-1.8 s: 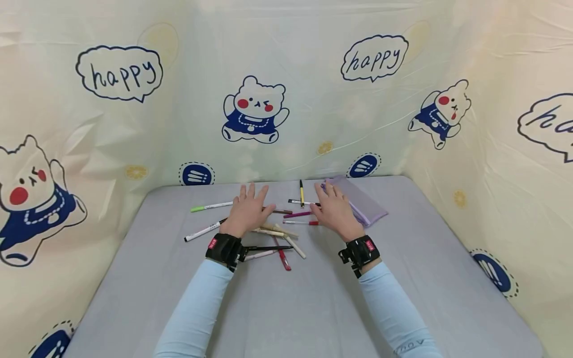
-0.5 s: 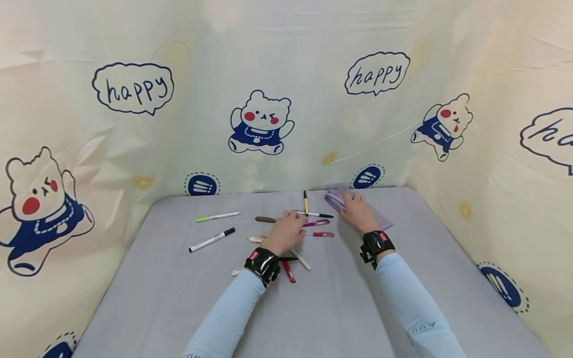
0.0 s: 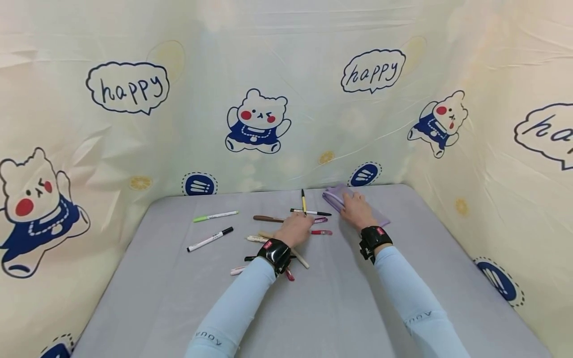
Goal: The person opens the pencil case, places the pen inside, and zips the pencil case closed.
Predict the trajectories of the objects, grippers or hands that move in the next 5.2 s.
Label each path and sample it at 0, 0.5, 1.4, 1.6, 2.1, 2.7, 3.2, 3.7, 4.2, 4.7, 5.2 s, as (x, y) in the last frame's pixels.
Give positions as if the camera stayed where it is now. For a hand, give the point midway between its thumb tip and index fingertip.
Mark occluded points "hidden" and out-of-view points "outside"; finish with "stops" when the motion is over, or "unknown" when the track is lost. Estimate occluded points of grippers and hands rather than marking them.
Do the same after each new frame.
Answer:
purple mesh pencil case: (360, 207) (355, 205) (354, 205) (354, 204) (350, 208) (348, 218) (344, 226) stops
clear pen with red cap: (315, 233) (313, 232) (313, 234) (314, 232) (315, 221) (314, 219) (321, 219) (325, 218) (330, 222) hidden hidden
left hand: (303, 228) (302, 230) (300, 230) (301, 231) (305, 226) (307, 225) (315, 222) (320, 222) (324, 224) (325, 221) (323, 218)
right hand: (336, 205) (340, 209) (342, 210) (344, 209) (346, 207) (343, 214) (342, 223) stops

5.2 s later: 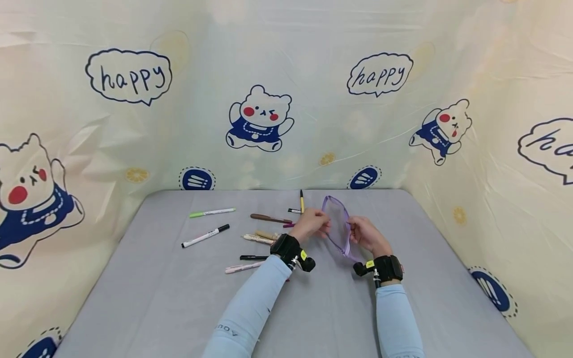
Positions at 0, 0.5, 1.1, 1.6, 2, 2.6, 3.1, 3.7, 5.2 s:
magenta pen: (289, 226) (289, 226) (289, 226) (308, 223) (307, 223) (308, 220) (321, 215) (336, 221) hidden
left hand: (322, 220) (308, 211) (295, 218) (293, 223) (292, 227) (299, 228) (314, 219) (326, 221) (296, 203)

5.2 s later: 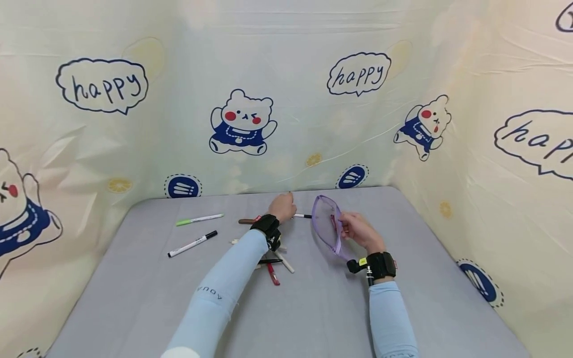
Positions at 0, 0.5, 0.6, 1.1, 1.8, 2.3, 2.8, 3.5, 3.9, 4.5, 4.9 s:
yellow and black pen: hidden (291, 196) (290, 195) (292, 198) (305, 201) (320, 216) (331, 221) (335, 224) stops
left hand: (284, 205) (285, 212) (286, 212) (286, 211) (302, 208) (318, 223) (318, 218) (310, 215) (298, 211) (290, 212) (287, 216)

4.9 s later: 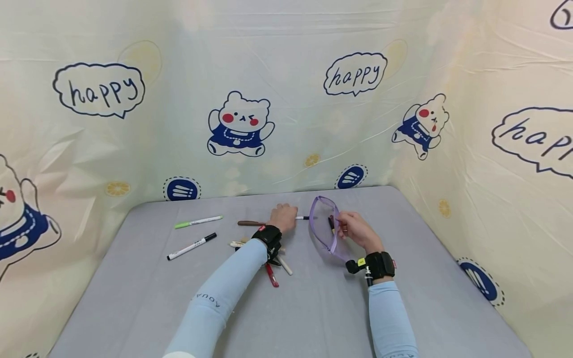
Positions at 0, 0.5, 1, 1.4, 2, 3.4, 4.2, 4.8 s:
small white marker with black cap: (299, 218) (299, 219) (298, 216) (303, 217) (325, 230) (337, 234) (342, 236) (336, 236)
brown pen: (254, 224) (254, 224) (254, 224) (254, 224) (254, 224) (254, 224) (267, 230) (263, 233)
left hand: (285, 217) (283, 222) (285, 223) (296, 225) (315, 224) (288, 215) (257, 225) (257, 228)

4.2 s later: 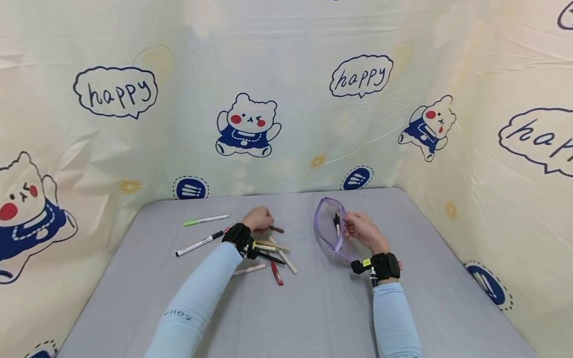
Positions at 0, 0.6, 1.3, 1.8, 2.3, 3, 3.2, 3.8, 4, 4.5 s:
brown pen: (271, 227) (269, 230) (279, 215) (300, 220) (320, 223) (330, 227) stops
left hand: (263, 224) (262, 227) (275, 217) (297, 222) (316, 226) (322, 223) (321, 225) (301, 225) (287, 221) (258, 209)

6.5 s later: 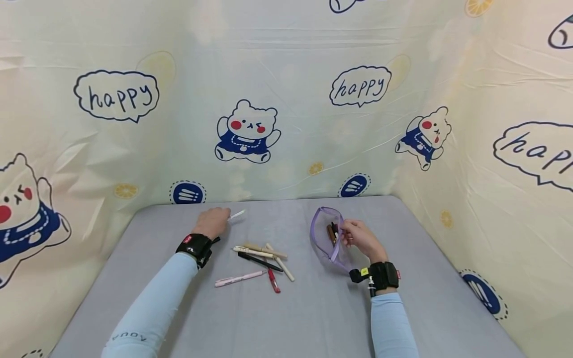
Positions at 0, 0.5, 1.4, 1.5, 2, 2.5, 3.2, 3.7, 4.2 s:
white pen with green cap: (231, 218) (258, 219) (308, 230) (312, 230) (328, 237) stops
left hand: (217, 221) (250, 223) (298, 231) (302, 232) (313, 229) (315, 227) (288, 226) (255, 225) (216, 235)

